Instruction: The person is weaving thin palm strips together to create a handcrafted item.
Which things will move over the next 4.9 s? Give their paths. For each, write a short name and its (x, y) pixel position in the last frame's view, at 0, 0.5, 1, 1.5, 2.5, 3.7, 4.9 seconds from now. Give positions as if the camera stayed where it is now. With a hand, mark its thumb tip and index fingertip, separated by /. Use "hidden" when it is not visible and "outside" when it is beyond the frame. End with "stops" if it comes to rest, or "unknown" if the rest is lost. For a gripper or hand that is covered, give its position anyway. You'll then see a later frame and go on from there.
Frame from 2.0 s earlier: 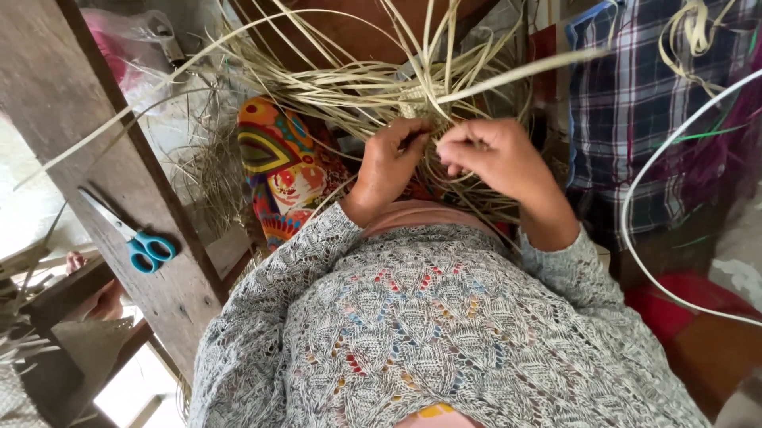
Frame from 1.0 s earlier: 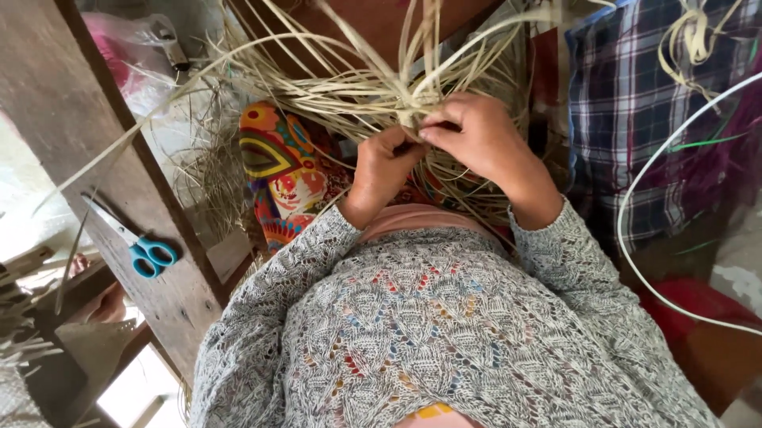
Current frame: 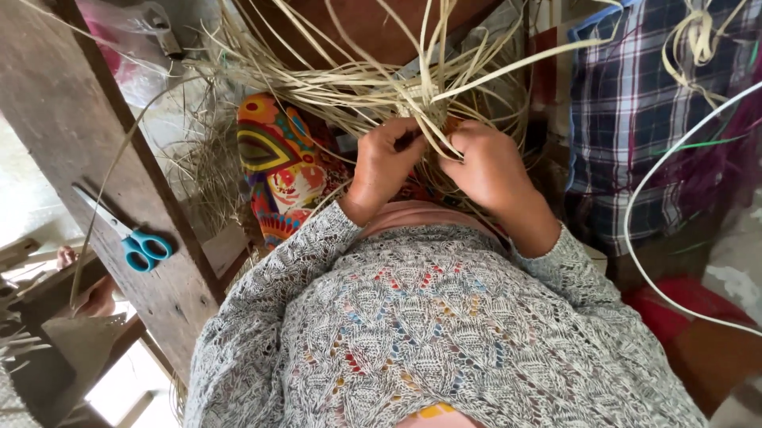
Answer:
left hand: (427, 132)/(425, 120) (426, 134)/(427, 128) (427, 136)/(421, 137) (425, 132)/(422, 123) (425, 133)/(426, 124) (422, 132)/(430, 125) (424, 130)/(427, 130)
right hand: (438, 160)/(453, 155) (440, 149)/(437, 149) (435, 120)/(432, 115) (423, 137)/(428, 118) (432, 127)/(446, 102) (438, 148)/(431, 155) (437, 158)/(445, 150)

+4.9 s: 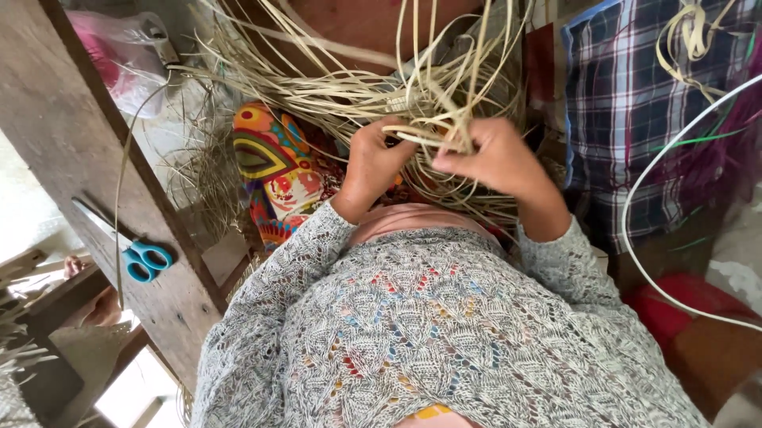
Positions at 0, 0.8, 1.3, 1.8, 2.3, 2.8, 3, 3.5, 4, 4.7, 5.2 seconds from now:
right hand: (430, 161)/(437, 153) (437, 148)/(442, 141) (437, 156)/(443, 152) (436, 114)/(427, 113) (419, 146)/(428, 124) (423, 168)/(436, 163) (437, 160)/(444, 139) (423, 157)/(427, 152) (434, 156)/(432, 152) (445, 125)/(443, 119) (421, 135)/(427, 109)

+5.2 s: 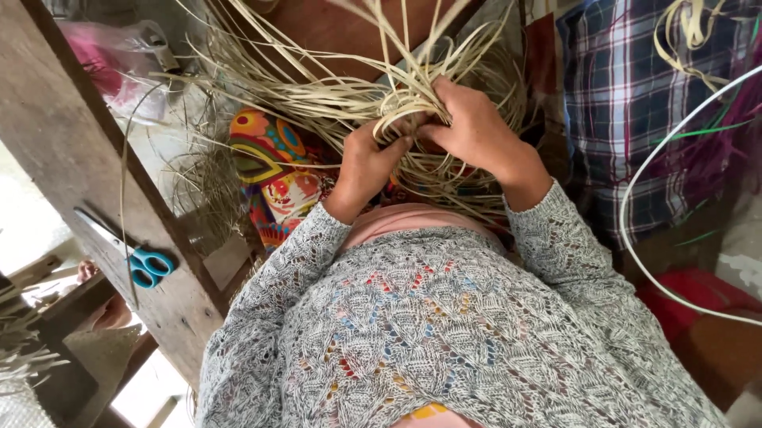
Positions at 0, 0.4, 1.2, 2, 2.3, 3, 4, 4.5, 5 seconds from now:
left hand: (412, 136)/(408, 136) (409, 132)/(409, 127) (425, 141)/(424, 131) (408, 135)/(416, 132) (409, 137)/(419, 133) (415, 142)/(415, 143) (419, 132)/(422, 119) (384, 65)/(372, 55) (344, 123)/(328, 104)
right hand: (419, 132)/(424, 107) (424, 112)/(434, 93) (422, 173)/(433, 162) (421, 160)/(434, 158) (421, 153)/(426, 157) (443, 128)/(446, 102) (441, 299)/(426, 285) (437, 168)/(446, 173) (430, 178)/(432, 167)

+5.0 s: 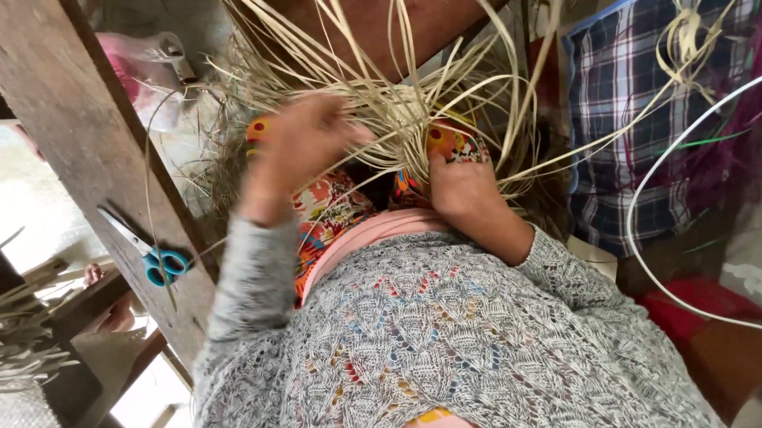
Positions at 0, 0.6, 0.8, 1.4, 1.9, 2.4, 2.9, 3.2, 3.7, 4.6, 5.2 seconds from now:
woven palm strip piece with loose ends: (402, 107) (411, 106) (409, 108) (408, 108) (412, 108) (413, 110) (415, 111) (412, 107) (412, 117) (416, 123) (418, 123)
left hand: (358, 127)/(342, 108) (431, 124)/(417, 131) (438, 119)/(405, 139) (439, 121)/(401, 144) (441, 125)/(413, 145) (434, 130)/(432, 109) (435, 131)/(433, 121) (432, 135)/(435, 133) (436, 127)/(409, 157) (446, 127)/(415, 165) (437, 145)/(436, 152)
right hand: (437, 182)/(439, 172) (475, 160)/(479, 161) (444, 132)/(452, 110) (439, 126)/(432, 122) (440, 133)/(439, 131) (436, 125)/(449, 122) (444, 79)/(440, 88) (456, 53)/(455, 75) (442, 162)/(446, 164) (437, 158)/(440, 159) (472, 123)/(481, 117)

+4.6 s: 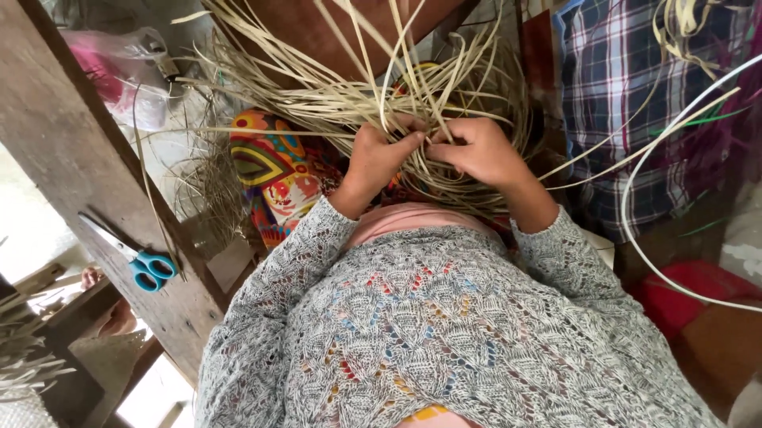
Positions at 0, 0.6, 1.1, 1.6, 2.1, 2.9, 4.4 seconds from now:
left hand: (435, 117)/(405, 157) (428, 136)/(427, 143) (428, 135)/(421, 148) (423, 133)/(419, 135) (426, 131)/(428, 126) (422, 129)/(417, 129) (428, 130)/(421, 124)
right hand: (429, 149)/(432, 150) (461, 111)/(470, 106) (432, 127)/(420, 100) (441, 120)/(446, 116) (458, 126)/(460, 117) (433, 116)/(430, 112) (457, 129)/(461, 125)

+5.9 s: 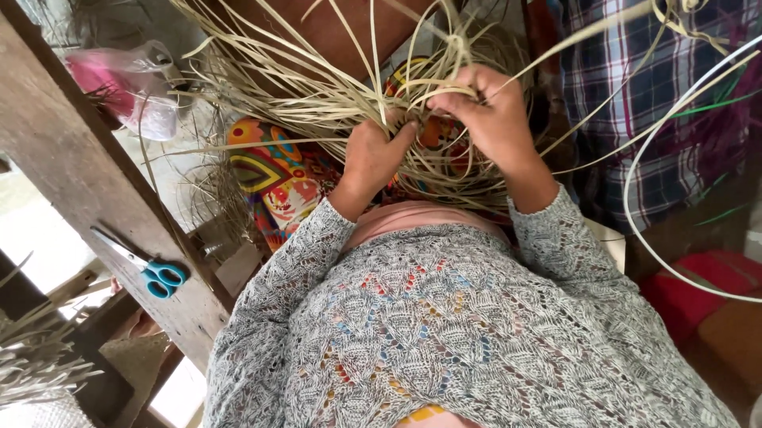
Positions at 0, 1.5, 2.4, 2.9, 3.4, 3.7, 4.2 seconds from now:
woven palm strip piece with loose ends: (395, 112) (392, 111) (383, 118) (377, 105) (376, 110) (377, 105) (376, 98)
left hand: (414, 123)/(411, 135) (416, 132)/(413, 130) (412, 125)/(413, 127) (406, 110)/(405, 111) (166, 7)/(185, 2) (281, 125)/(240, 89) (375, 130)/(374, 139)
right hand: (438, 96)/(443, 102) (414, 132)/(432, 135) (571, 112)/(588, 83) (428, 216)/(414, 189) (422, 162)/(430, 169) (418, 162)/(417, 166) (411, 166)/(408, 163)

